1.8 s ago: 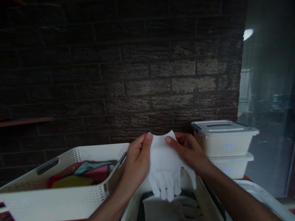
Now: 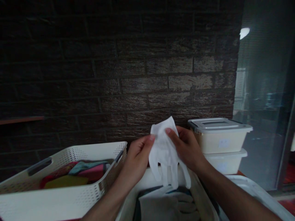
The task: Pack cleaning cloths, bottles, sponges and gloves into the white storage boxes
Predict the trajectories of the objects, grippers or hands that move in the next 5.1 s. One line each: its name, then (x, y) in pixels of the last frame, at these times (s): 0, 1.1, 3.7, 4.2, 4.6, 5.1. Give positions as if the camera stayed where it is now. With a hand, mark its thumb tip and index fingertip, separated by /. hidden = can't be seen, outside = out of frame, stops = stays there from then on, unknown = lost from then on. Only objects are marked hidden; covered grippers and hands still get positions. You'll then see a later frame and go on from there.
white cotton glove: (165, 150) (163, 167) (140, 161) (131, 145) (135, 151) (142, 159)
left hand: (156, 136)/(157, 148) (160, 142)/(159, 137) (142, 129)/(138, 138) unknown
right hand: (168, 130)/(166, 139) (160, 148)/(160, 158) (157, 190)/(153, 176) (165, 164)/(174, 171) (170, 174)/(176, 175) (156, 191)/(153, 180)

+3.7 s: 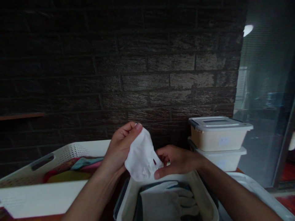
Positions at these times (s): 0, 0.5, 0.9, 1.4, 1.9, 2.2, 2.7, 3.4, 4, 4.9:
white cotton glove: (142, 157) (133, 142) (137, 147) (143, 155) (127, 145) (134, 146) (137, 150) (138, 150) (140, 156) (160, 145)
right hand: (159, 184)/(154, 172) (166, 160)/(175, 166) (171, 170)/(177, 170) (158, 186)/(155, 175) (160, 172)/(163, 173) (165, 171)/(165, 170) (156, 182)/(147, 169) (162, 184)/(160, 177) (168, 183)/(167, 178) (170, 146)/(171, 148)

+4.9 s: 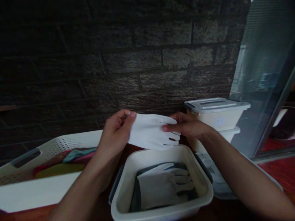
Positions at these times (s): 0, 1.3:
white cotton glove: (152, 131) (165, 172)
left hand: (138, 115)/(136, 121) (156, 166)/(153, 157)
right hand: (163, 131)/(165, 134) (171, 171)/(168, 169)

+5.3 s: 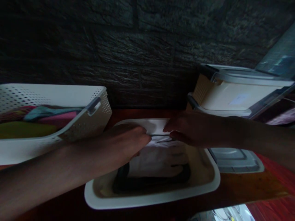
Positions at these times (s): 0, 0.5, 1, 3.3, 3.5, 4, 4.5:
white cotton glove: hidden (158, 148) (156, 150) (165, 148) (160, 148) (153, 154) (153, 154)
white storage box: (153, 168) (153, 168) (153, 168) (153, 168) (153, 168) (153, 168) (147, 162)

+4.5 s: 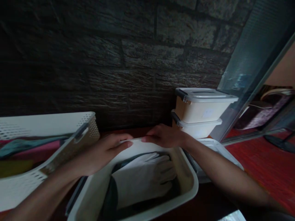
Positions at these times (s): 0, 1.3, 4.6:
white storage box: (136, 183) (145, 184) (147, 205)
grey box lid with handle: (213, 158) (213, 158) (209, 205)
right hand: (142, 140)/(153, 146) (145, 134)/(155, 141) outside

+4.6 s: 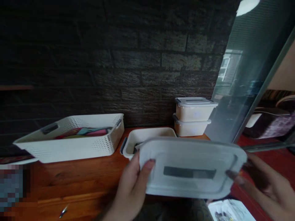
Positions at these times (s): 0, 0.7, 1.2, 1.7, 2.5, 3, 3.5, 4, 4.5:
white storage box: (150, 142) (150, 142) (150, 142) (150, 142) (154, 149) (155, 150) (155, 153) (158, 154) (164, 152)
grey box lid with handle: (191, 169) (153, 136) (152, 142) (151, 141) (152, 142) (152, 141) (152, 138) (152, 137) (158, 133)
left hand: (150, 162)/(155, 151) (135, 131)/(131, 138) unknown
right hand: (234, 178)/(232, 154) (174, 130)/(173, 132) (172, 135)/(174, 139) (173, 138)/(175, 145) (174, 138)/(175, 142) (174, 142)/(175, 144) unknown

